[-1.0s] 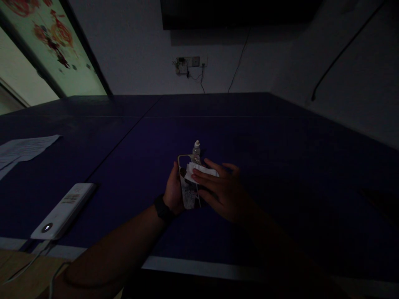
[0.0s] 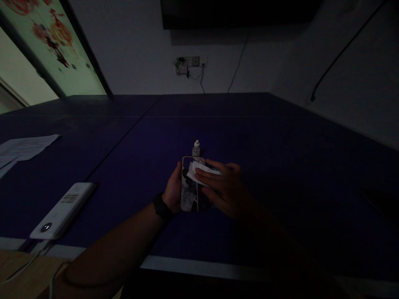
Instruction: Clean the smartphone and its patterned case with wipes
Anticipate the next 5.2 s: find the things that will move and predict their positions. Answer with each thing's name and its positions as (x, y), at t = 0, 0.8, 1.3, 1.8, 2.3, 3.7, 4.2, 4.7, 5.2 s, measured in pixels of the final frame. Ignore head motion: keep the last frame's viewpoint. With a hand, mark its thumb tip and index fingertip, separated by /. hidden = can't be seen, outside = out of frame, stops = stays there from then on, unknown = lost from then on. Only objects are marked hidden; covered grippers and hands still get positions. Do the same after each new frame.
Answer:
patterned phone case: (192, 184) (188, 178) (188, 178) (185, 175) (186, 174) (185, 175) (187, 176) (187, 177) (191, 181)
white wipe: (201, 173) (197, 181) (197, 178) (199, 174) (196, 188) (193, 178) (192, 189) (193, 178) (199, 172)
left hand: (182, 162)/(204, 164) (176, 159)/(200, 163) (175, 159)/(198, 163) (174, 158)/(197, 161) (172, 158)/(196, 160) (173, 158)/(196, 162) (175, 158)/(197, 163) (178, 160)/(199, 164) (183, 161)/(203, 164)
right hand: (202, 186)/(192, 176) (198, 194)/(189, 182) (199, 194)/(188, 181) (201, 192)/(190, 179) (198, 200)/(188, 188) (195, 202)/(184, 184) (193, 208)/(183, 190) (196, 200)/(186, 180) (198, 192)/(190, 174)

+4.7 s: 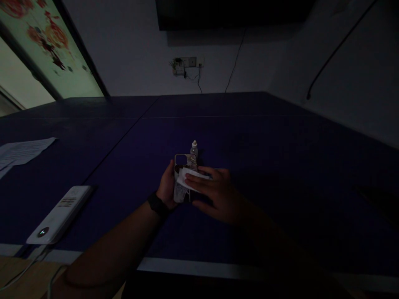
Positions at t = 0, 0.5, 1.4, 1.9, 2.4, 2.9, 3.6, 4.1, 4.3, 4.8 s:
patterned phone case: (185, 178) (189, 182) (188, 181) (191, 184) (191, 184) (192, 187) (189, 180) (189, 180) (189, 180) (178, 171)
white wipe: (191, 179) (196, 173) (191, 183) (196, 175) (192, 180) (191, 180) (186, 199) (189, 187) (187, 196) (189, 186)
left hand: (175, 161)/(196, 164) (181, 162)/(201, 164) (180, 162)/(201, 167) (183, 163)/(203, 167) (185, 163)/(203, 169) (188, 165)/(206, 171) (181, 161)/(199, 169) (180, 161)/(200, 169) (178, 162)/(197, 168) (164, 160)/(186, 159)
right hand: (194, 201)/(184, 181) (196, 192)/(187, 175) (193, 203)/(184, 183) (195, 195)/(186, 177) (191, 201)/(182, 180) (189, 205)/(181, 180) (189, 226)/(176, 204) (188, 206)/(179, 187) (188, 212)/(177, 199) (195, 200)/(181, 187)

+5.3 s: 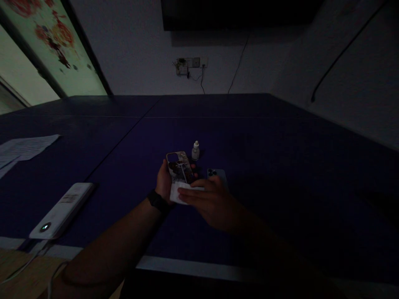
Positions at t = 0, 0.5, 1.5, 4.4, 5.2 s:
patterned phone case: (181, 173) (181, 172) (182, 174) (188, 184) (197, 189)
white wipe: (185, 194) (186, 186) (194, 176) (201, 169) (187, 186)
left hand: (166, 160)/(189, 159) (168, 160)/(191, 161) (171, 158)/(192, 160) (186, 165)/(204, 183) unknown
right hand: (189, 201)/(176, 197) (198, 196)/(179, 191) (204, 184)/(188, 177) (217, 179)/(203, 169) (193, 199)/(185, 186)

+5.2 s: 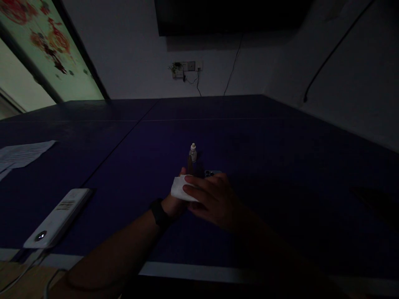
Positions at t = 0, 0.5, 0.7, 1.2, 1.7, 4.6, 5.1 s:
white wipe: (185, 189) (208, 185) (203, 182) (197, 194) (199, 176) (189, 181) (191, 178)
right hand: (191, 202)/(182, 188) (202, 191)/(201, 173) (208, 186)/(198, 173) (207, 195)/(194, 191) (210, 184)/(198, 177) (194, 194)/(181, 187) (197, 190)/(181, 180)

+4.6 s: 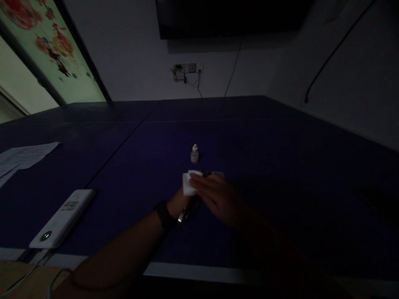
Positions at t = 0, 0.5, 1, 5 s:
white wipe: (191, 183) (193, 179) (184, 195) (217, 185)
right hand: (196, 195)/(183, 188) (199, 192)/(184, 182) (195, 200)/(180, 194) (227, 187)/(215, 187)

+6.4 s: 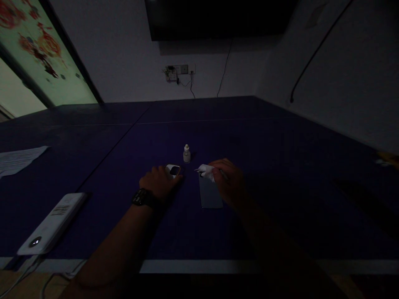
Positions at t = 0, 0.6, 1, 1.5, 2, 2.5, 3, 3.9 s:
white wipe: (206, 172) (215, 162) (221, 158) (220, 158) (221, 158) (218, 159) (196, 172) (200, 168)
blue smartphone: (211, 189) (211, 189) (211, 189) (211, 185) (207, 187) (203, 189) (201, 191) (203, 184)
left hand: (184, 175)/(166, 173) (190, 181)/(175, 173) (220, 182)/(199, 178) (224, 185)/(210, 172) (222, 178)/(211, 173) (196, 170)/(218, 179) (194, 174)/(203, 178) (187, 164)/(205, 164)
right hand: (212, 168)/(206, 173) (219, 159)/(214, 164) (221, 153)/(222, 155) (220, 153)/(220, 158) (224, 151)/(222, 158) (224, 157)/(216, 161) (200, 177)/(190, 171) (195, 195)/(193, 168)

